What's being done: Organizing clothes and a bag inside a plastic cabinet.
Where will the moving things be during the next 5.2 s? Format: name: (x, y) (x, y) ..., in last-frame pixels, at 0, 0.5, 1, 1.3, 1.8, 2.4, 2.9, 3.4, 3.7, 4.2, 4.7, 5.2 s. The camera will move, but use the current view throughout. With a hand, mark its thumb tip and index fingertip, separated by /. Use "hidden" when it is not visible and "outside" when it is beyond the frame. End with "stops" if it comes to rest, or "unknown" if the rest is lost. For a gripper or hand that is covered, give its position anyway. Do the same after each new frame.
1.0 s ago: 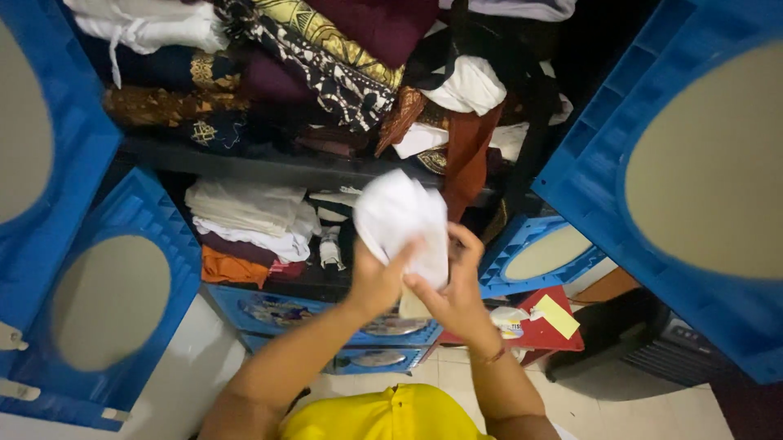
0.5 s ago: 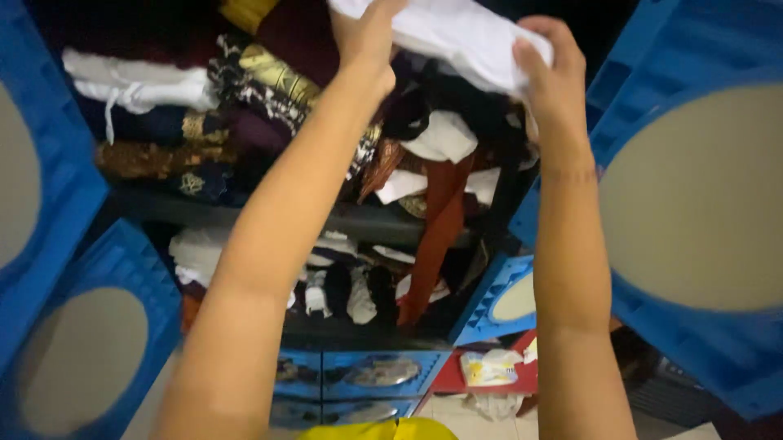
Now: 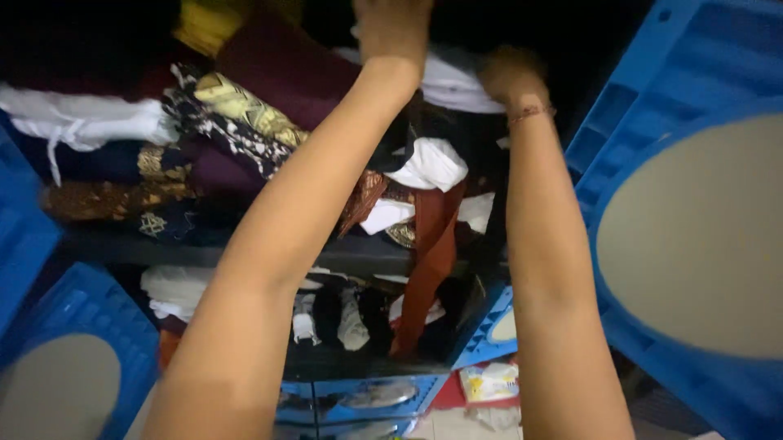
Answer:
dark brown patterned sash with black straps: hidden hidden (519, 132) (488, 108) (456, 173) (593, 122) (561, 236) (427, 329) (400, 333) (395, 330) outside (355, 431)
folded pale lavender clothes: (455, 90) (478, 65) (483, 52) (488, 50) (507, 89) (505, 89) (492, 117) stops
left hand: (403, 30)/(399, 12) (432, 98)/(443, 35) (412, 93)/(440, 42) (418, 79)/(434, 29) (456, 120)/(491, 64) (451, 113)/(469, 67) (550, 192)/(566, 115) (425, 326)/(445, 287) (402, 333)/(399, 269) (327, 358)/(286, 325) (288, 380)/(308, 371) outside
right hand: (481, 86)/(487, 79) (475, 150)/(495, 118) (525, 86)/(507, 68) (548, 87)/(519, 76) (497, 167)/(496, 138) (727, 143)/(699, 105) (632, 209)/(616, 174) (465, 294)/(433, 271) (428, 268)/(416, 225) (379, 313)/(375, 296) outside outside/(340, 434)

